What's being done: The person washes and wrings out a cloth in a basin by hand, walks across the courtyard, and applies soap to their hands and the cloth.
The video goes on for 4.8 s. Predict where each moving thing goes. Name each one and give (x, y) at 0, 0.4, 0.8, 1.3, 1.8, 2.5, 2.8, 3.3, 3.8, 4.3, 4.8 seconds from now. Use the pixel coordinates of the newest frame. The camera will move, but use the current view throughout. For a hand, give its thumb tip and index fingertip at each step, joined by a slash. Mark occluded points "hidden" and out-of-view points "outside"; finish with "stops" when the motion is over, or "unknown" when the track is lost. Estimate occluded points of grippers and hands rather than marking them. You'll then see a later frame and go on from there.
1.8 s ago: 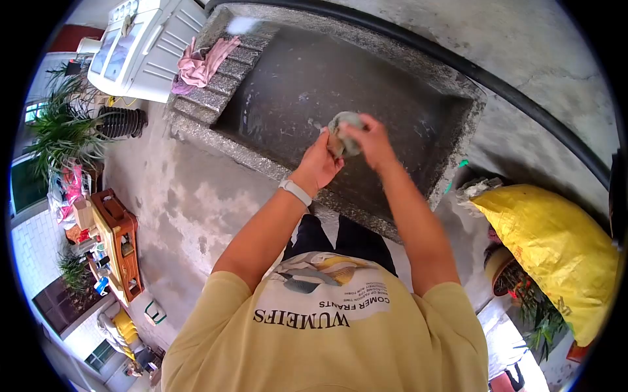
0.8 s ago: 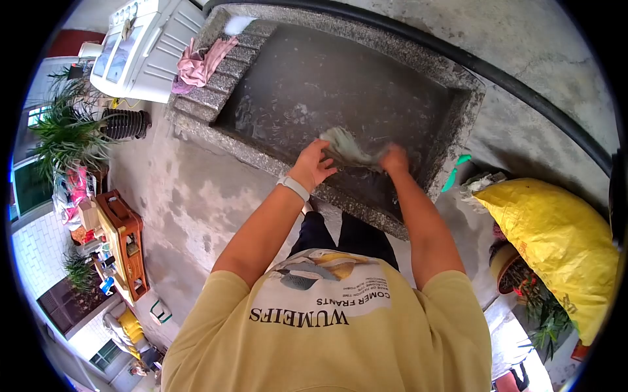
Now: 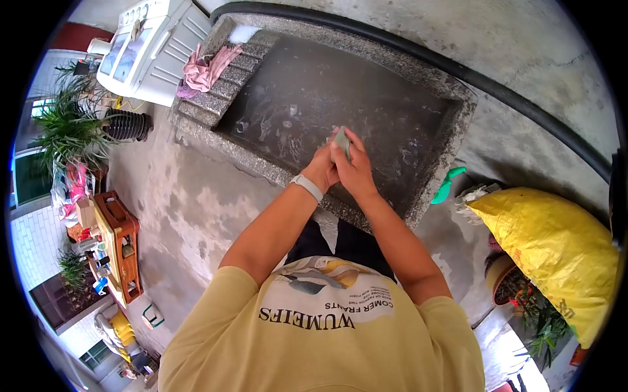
light green cloth: (341, 143) (362, 150) (324, 150) (358, 159) (360, 129) (332, 160) (322, 135) (337, 149) (335, 157) (320, 153) (334, 140)
left hand: (336, 128)/(351, 135) (360, 136)/(366, 147) (332, 135)/(345, 140) (352, 150)/(356, 165) (315, 146)/(313, 149) (320, 139)/(334, 139) (314, 126)/(330, 125) (338, 128)/(353, 133) (310, 141)/(326, 142) (273, 147)/(272, 129) (263, 138)/(261, 123)
right hand: (326, 147)/(332, 138) (378, 111)/(376, 118) (318, 146)/(321, 145) (372, 116)/(369, 124) (371, 164)/(378, 150) (330, 142)/(323, 137) (315, 151)/(316, 142) (339, 121)/(333, 119) (362, 122)/(357, 122) (390, 136)/(387, 133) (415, 126)/(411, 120)

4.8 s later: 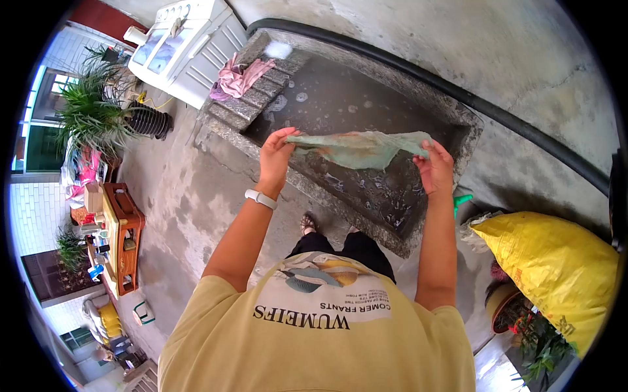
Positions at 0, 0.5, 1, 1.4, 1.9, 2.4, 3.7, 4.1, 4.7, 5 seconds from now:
light green cloth: (358, 149) (368, 159) (367, 172) (354, 157) (339, 146) (344, 139) hidden hidden (352, 141) (355, 141)
left hand: (295, 140)/(294, 127) (302, 165)/(304, 151) (314, 171)/(318, 164) (334, 150)/(337, 155) (343, 140)/(350, 140) (346, 143)/(355, 148) unknown
right hand: (428, 141)/(424, 137) (414, 174)/(419, 164) (392, 169)/(399, 169) (374, 142)/(366, 137) (330, 148)/(331, 145) (343, 126)/(340, 128) unknown

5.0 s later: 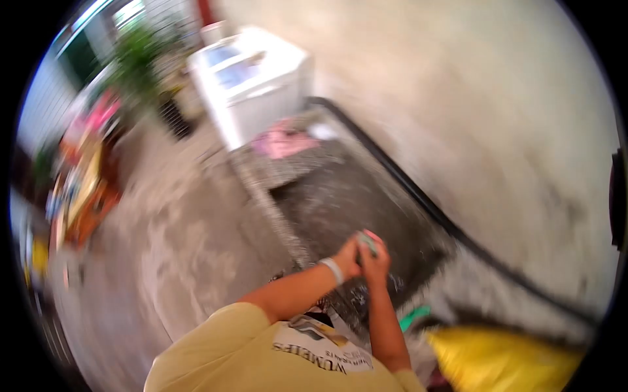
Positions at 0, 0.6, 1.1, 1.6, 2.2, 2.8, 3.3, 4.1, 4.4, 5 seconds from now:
light green cloth: (367, 244) (371, 236) (386, 257) (388, 258) (354, 245) (351, 235) (346, 221) (353, 226) (345, 210) (357, 206)
left hand: (361, 231)/(375, 237) (380, 228)/(386, 237) (387, 254)/(386, 267) (385, 259)/(384, 265) (361, 245)/(363, 251) (359, 216)/(360, 215) (330, 227)/(335, 231) (350, 217)/(349, 218) (348, 199)/(348, 208) (360, 204)/(363, 221)
right hand: (366, 243)/(368, 234) (373, 238)/(377, 237) (396, 255)/(387, 256) (403, 261)/(397, 258) (379, 255)/(374, 252) (371, 253)/(358, 257) (350, 277)/(348, 274) (338, 222)/(354, 220) (353, 213)/(355, 213) (353, 204)/(366, 209)

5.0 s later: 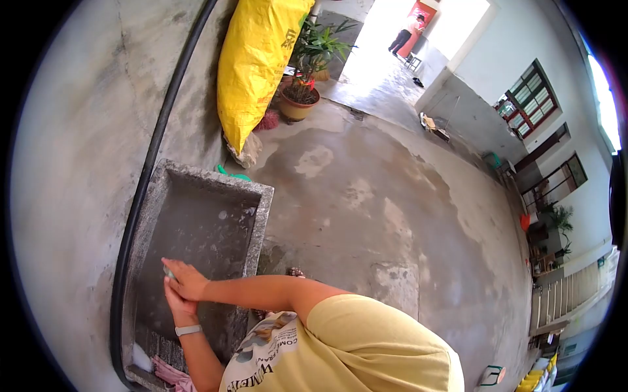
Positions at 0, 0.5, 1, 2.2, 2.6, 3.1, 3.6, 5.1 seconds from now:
light green cloth: (170, 273) (186, 286) (190, 285) (200, 292) (198, 290) (195, 285) (178, 277) (190, 276)
left hand: (166, 272)/(178, 261) (168, 267)/(179, 261) (170, 266)/(181, 265) (204, 299)/(205, 300) (188, 280)/(190, 280) (184, 283)/(193, 279) (174, 274)/(182, 263) (180, 291)/(178, 288)
right hand: (171, 278)/(167, 264) (171, 263)/(177, 264) (174, 262)/(180, 264) (222, 253)/(220, 254) (203, 284)/(194, 274) (182, 272)/(183, 275) (181, 282)/(178, 263) (197, 249)/(198, 241)

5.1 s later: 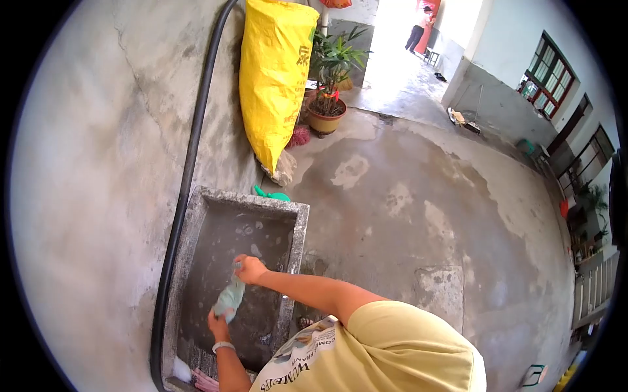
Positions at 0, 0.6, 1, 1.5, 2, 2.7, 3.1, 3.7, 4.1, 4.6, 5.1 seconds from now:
light green cloth: (231, 295) (253, 313) (231, 299) (229, 309) (231, 308) (230, 306) (236, 310) (228, 303) (227, 288) (228, 282) (237, 283)
left hand: (221, 309)/(220, 306) (242, 313)/(240, 310) (228, 296)/(228, 296) (225, 302)/(238, 297) (220, 290)/(232, 287) (214, 286)/(222, 290) (219, 292)/(227, 294) (209, 299)/(220, 294) (203, 300)/(209, 294) (201, 299)/(202, 293) (231, 298)/(230, 293)
right hand: (236, 269)/(237, 262) (250, 284)/(249, 284) (240, 297)/(232, 289) (223, 296)/(222, 297) (243, 309)/(230, 298) (237, 306)/(228, 293) (239, 306)/(232, 297) (244, 288)/(236, 284) (237, 262)/(230, 260) (238, 254)/(228, 250) (236, 267)/(217, 249)

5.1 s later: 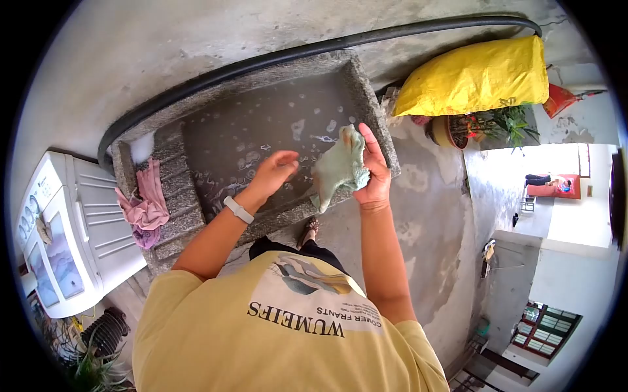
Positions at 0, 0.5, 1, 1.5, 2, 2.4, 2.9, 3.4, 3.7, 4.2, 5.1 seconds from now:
light green cloth: (339, 167) (389, 200) (402, 264) (442, 296) (455, 308) (443, 305) (430, 299) (356, 377) (251, 382) (270, 390) hidden
left hand: (295, 160)/(295, 153) (329, 185)/(332, 180) (406, 246)/(407, 253) (458, 274)/(459, 275) (476, 305)/(472, 305) (465, 306)/(458, 309) (451, 304)/(445, 310) (374, 300)/(370, 298) (376, 324)/(373, 322) (377, 363)/(375, 362) outside
right hand: (364, 160)/(362, 124) (435, 215)/(432, 183) (422, 269)/(423, 262) (426, 320)/(445, 307) (434, 315)/(456, 304) (425, 311)/(445, 294) (417, 300)/(421, 293) (342, 376)/(344, 376) (255, 382)/(252, 381) outside/(258, 391) outside

